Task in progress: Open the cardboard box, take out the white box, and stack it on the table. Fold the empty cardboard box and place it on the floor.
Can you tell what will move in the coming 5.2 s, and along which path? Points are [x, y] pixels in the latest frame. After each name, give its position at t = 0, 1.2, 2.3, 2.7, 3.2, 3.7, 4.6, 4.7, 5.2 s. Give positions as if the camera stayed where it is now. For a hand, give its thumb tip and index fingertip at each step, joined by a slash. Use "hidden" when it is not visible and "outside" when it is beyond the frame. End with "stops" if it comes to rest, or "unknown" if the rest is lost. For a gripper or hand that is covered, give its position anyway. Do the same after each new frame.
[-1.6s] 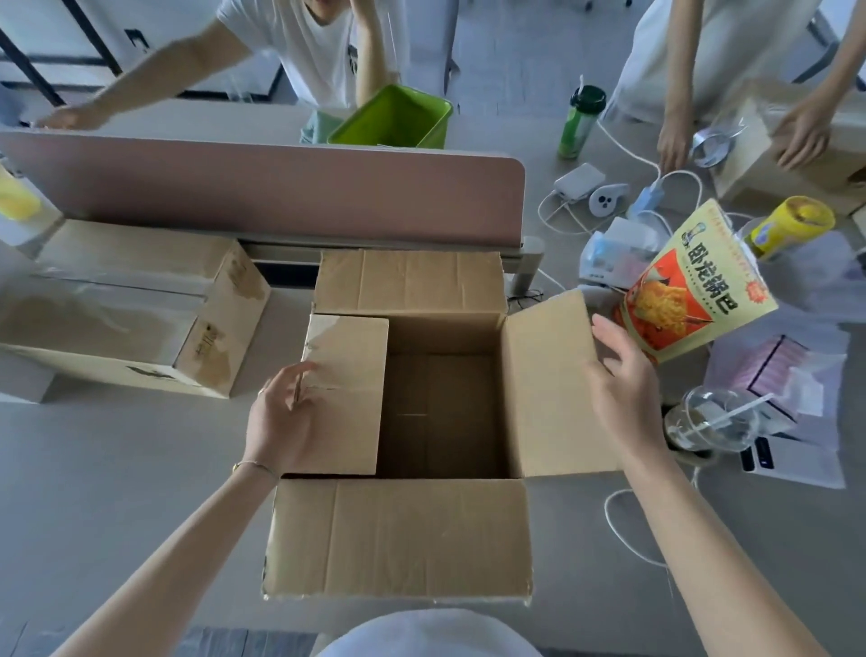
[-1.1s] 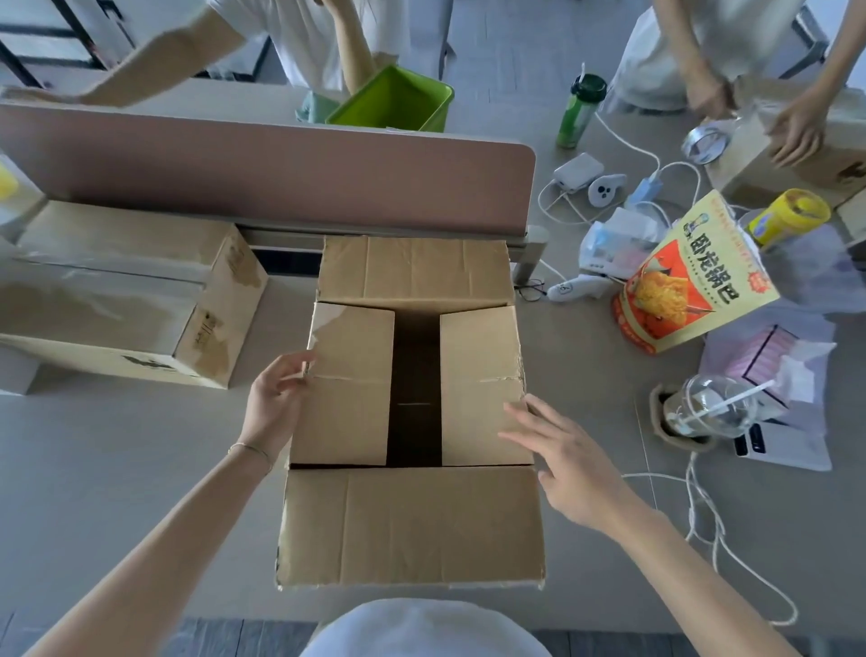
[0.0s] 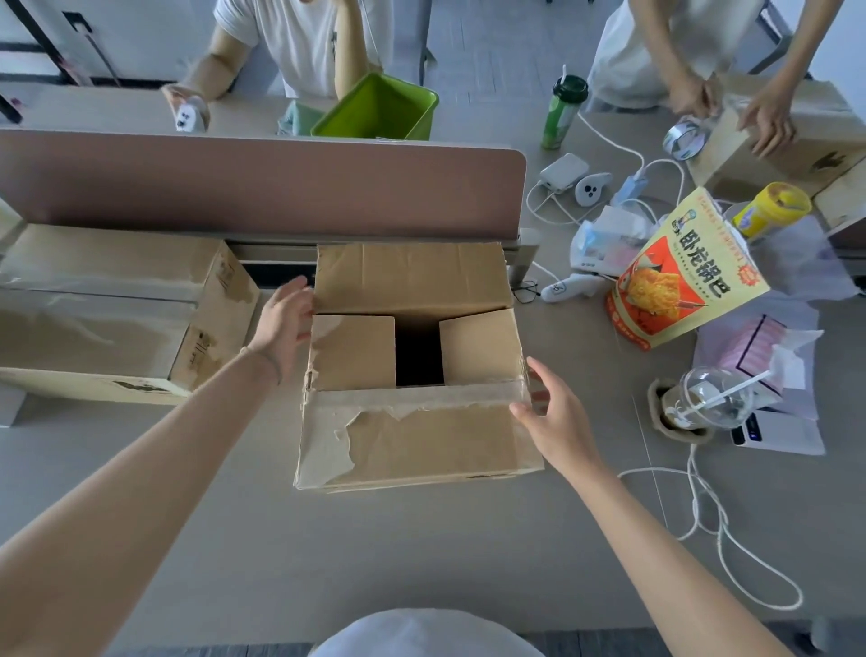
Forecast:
empty brown cardboard box: [417, 379] [417, 392] [418, 399] [330, 454] [46, 630] outside outside outside outside
left hand: [313, 294]/[309, 282] [387, 367]/[362, 319] [347, 415]/[333, 370] [229, 516]/[200, 471] outside outside outside outside outside
right hand: [513, 406]/[528, 361] [455, 373]/[464, 326] [480, 398]/[492, 347] [395, 425]/[388, 368] [126, 558]/[91, 495] outside outside outside outside

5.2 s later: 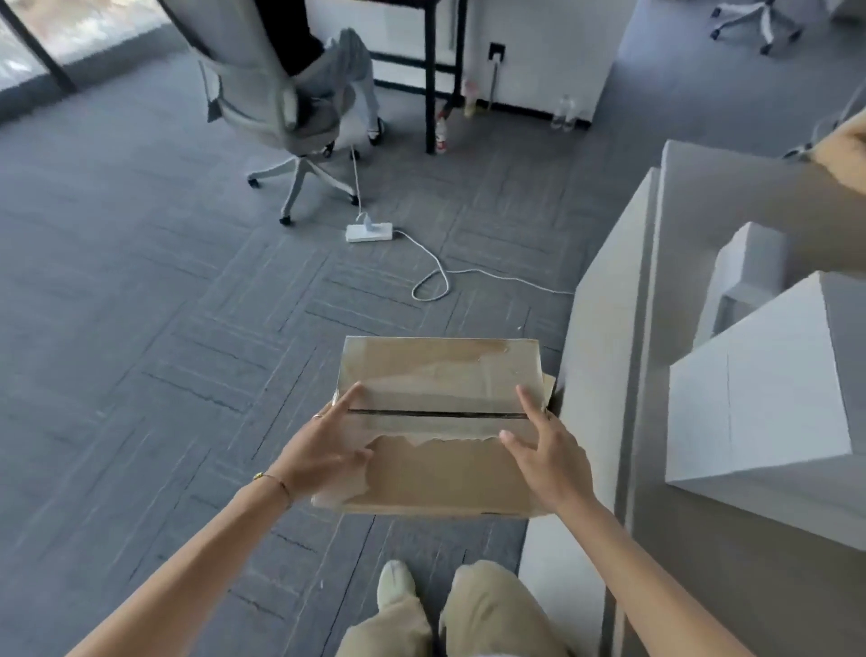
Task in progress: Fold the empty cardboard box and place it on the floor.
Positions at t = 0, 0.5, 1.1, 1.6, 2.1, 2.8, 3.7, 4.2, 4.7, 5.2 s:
empty brown cardboard box: [437, 423] [508, 352] [514, 370] [516, 370] [515, 377] [515, 377] [515, 377] [515, 377] hidden hidden
left hand: [368, 452]/[363, 383] [464, 363]/[462, 312] [487, 373]/[488, 340] [491, 373]/[491, 342] [549, 306]/[560, 279] [717, 356]/[779, 323] outside outside outside outside
right hand: [504, 428]/[521, 382] [537, 374]/[572, 343] [536, 389]/[560, 368] [538, 390]/[561, 371] [598, 321]/[621, 293] [764, 392]/[835, 353] outside outside outside outside

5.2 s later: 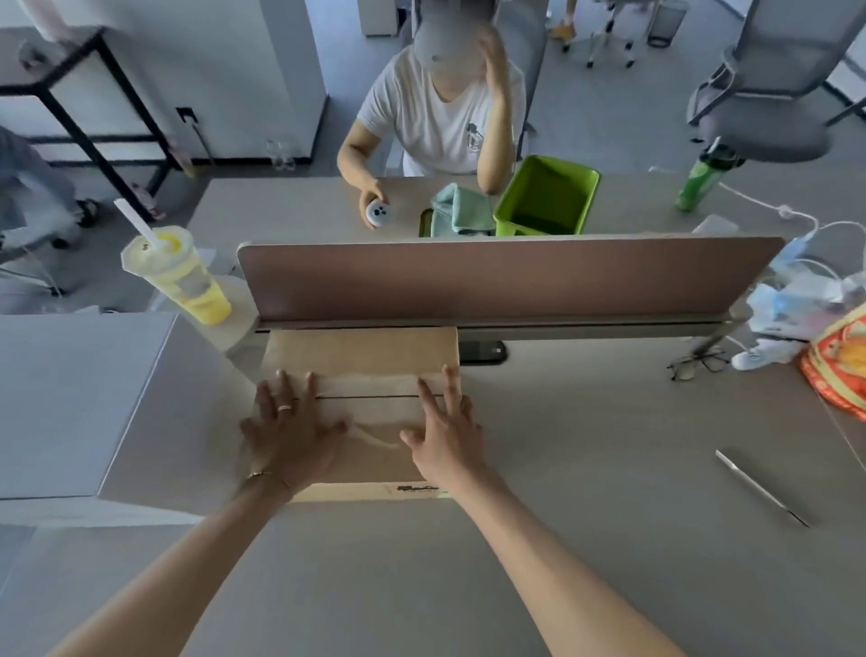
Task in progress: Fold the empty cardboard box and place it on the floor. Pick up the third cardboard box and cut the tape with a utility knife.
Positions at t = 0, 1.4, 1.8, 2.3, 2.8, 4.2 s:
taped cardboard box with black logo: [363, 409] [555, 462] [550, 458] [544, 461] [555, 458] [556, 459]
slim metal utility knife: [762, 488] [734, 477] [741, 496] [706, 460] [684, 448] [682, 447]
left hand: [344, 416]/[310, 378] [616, 453]/[597, 409] [614, 429]/[615, 392] [647, 413]/[632, 372] [652, 410]/[648, 368] [651, 413]/[653, 372]
right hand: [403, 429]/[420, 378] [743, 487]/[748, 481] [726, 469]/[720, 468] [723, 478]/[703, 473] [699, 459]/[672, 449] [700, 448]/[665, 446]

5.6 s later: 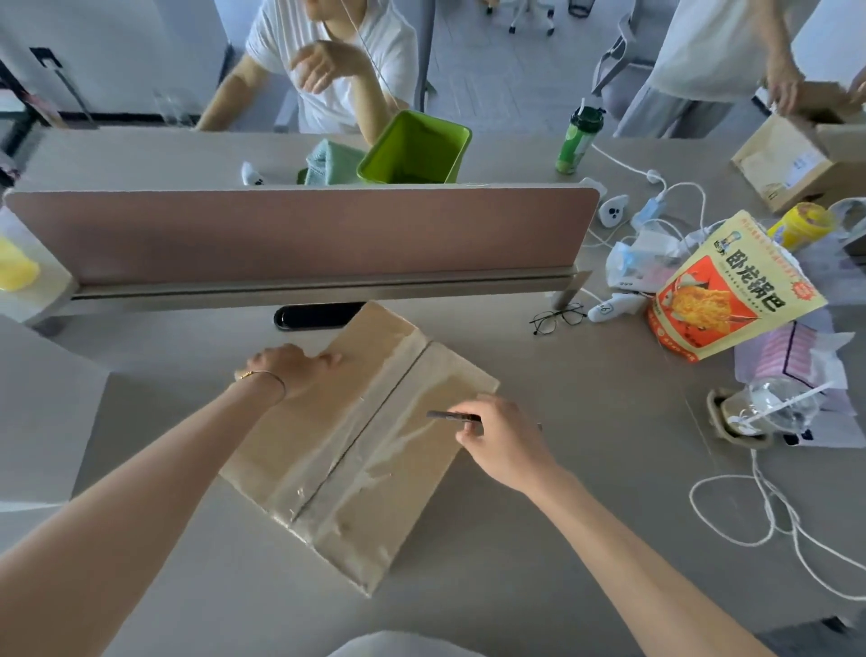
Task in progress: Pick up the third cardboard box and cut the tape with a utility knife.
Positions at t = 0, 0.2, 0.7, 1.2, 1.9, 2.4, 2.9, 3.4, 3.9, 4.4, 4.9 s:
taped cardboard box with black logo: [360, 440] [358, 443] [368, 466] [342, 434] [352, 440] [357, 437] [355, 437] [351, 435] [352, 440] [364, 446] [398, 474]
slim metal utility knife: [467, 417] [461, 406] [434, 398] [421, 414] [505, 392] [490, 398] [482, 409] [488, 432] [452, 367] [392, 365] [488, 442]
left hand: [340, 351]/[299, 383] [304, 382]/[281, 391] [369, 364]/[372, 317] [295, 376]/[257, 341] [461, 369]/[449, 341] [459, 367]/[464, 337] [459, 371]/[464, 338] [454, 370]/[463, 336] [351, 394]/[349, 351] [270, 455]/[249, 411] [338, 387]/[344, 347]
right hand: [467, 430]/[448, 416] [424, 433]/[455, 380] [419, 429]/[419, 350] [386, 454]/[404, 398] [506, 396]/[497, 393] [493, 399]/[482, 398] [483, 417]/[467, 419] [491, 439]/[479, 451] [439, 372]/[428, 363] [365, 375]/[387, 352] [441, 433]/[483, 436]

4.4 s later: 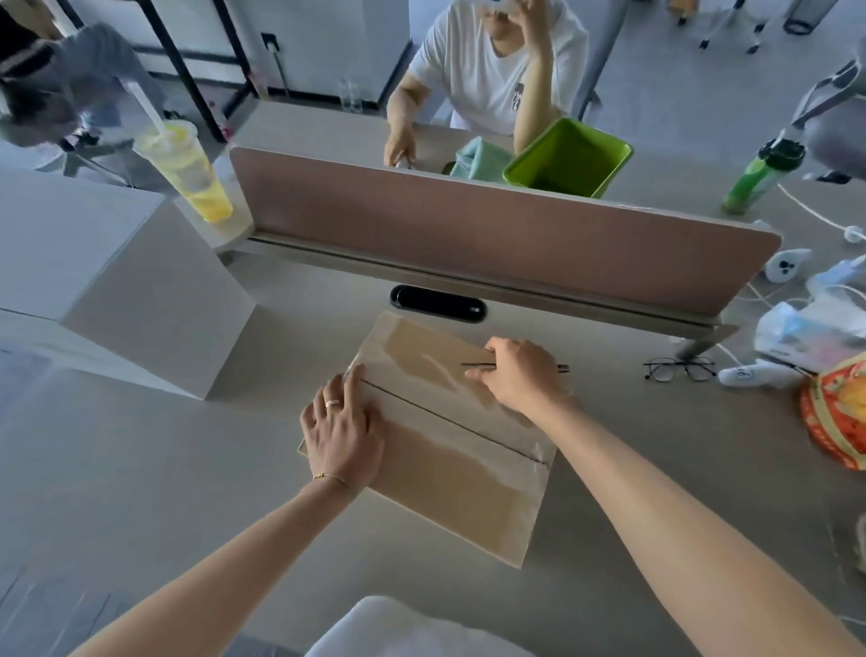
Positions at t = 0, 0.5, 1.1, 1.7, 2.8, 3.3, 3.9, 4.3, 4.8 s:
taped cardboard box with black logo: [447, 433] [473, 472] [475, 469] [470, 467] stops
slim metal utility knife: [492, 366] [571, 473] [478, 360] [469, 357] [465, 351] [462, 367] [465, 397] [463, 438] [470, 486]
left hand: [366, 413]/[358, 369] [437, 371]/[452, 336] [445, 342]/[445, 349] [445, 341]/[441, 350] [446, 339]/[442, 348] stops
right hand: [465, 368]/[491, 353] [525, 448]/[568, 466] [482, 373]/[487, 352] [480, 371]/[474, 358] [476, 361]/[472, 345] [479, 379]/[470, 370] [486, 408]/[470, 399] [488, 446]/[470, 434] [498, 496]/[473, 487]

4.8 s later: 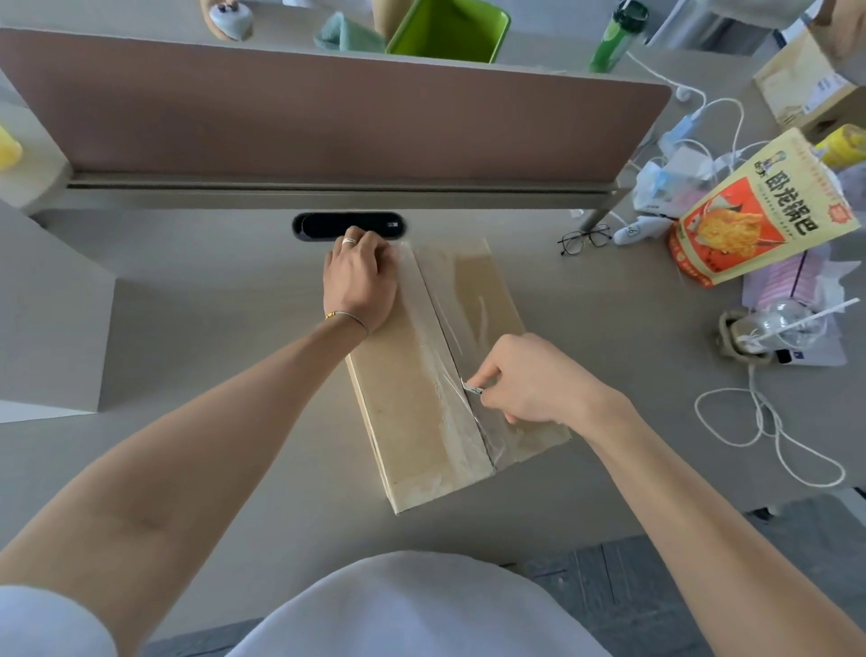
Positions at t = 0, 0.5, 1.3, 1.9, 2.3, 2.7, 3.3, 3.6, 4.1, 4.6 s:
taped cardboard box with black logo: [447, 373] [440, 368] [439, 368] [451, 373] [446, 371] [449, 371] [457, 374] [464, 370] [463, 370] [447, 375]
slim metal utility knife: [475, 389] [488, 425] [508, 473] [573, 323] [545, 334] [559, 372] hidden hidden hidden hidden
left hand: [384, 251]/[383, 263] [384, 249]/[381, 258] [380, 249]/[378, 260] [383, 300]/[384, 264] [410, 350]/[402, 317] [411, 349]/[402, 318] [410, 355]/[402, 318] [423, 359]/[420, 316] [456, 351]/[448, 358] [367, 357]/[322, 312]
right hand: [498, 389]/[469, 391] [516, 422]/[493, 426] [536, 470]/[505, 472] [575, 339]/[554, 308] [539, 361]/[543, 349] [548, 316]/[541, 292] [512, 334]/[483, 284] [577, 332]/[570, 299] [535, 344]/[529, 323] [539, 326]/[521, 315]

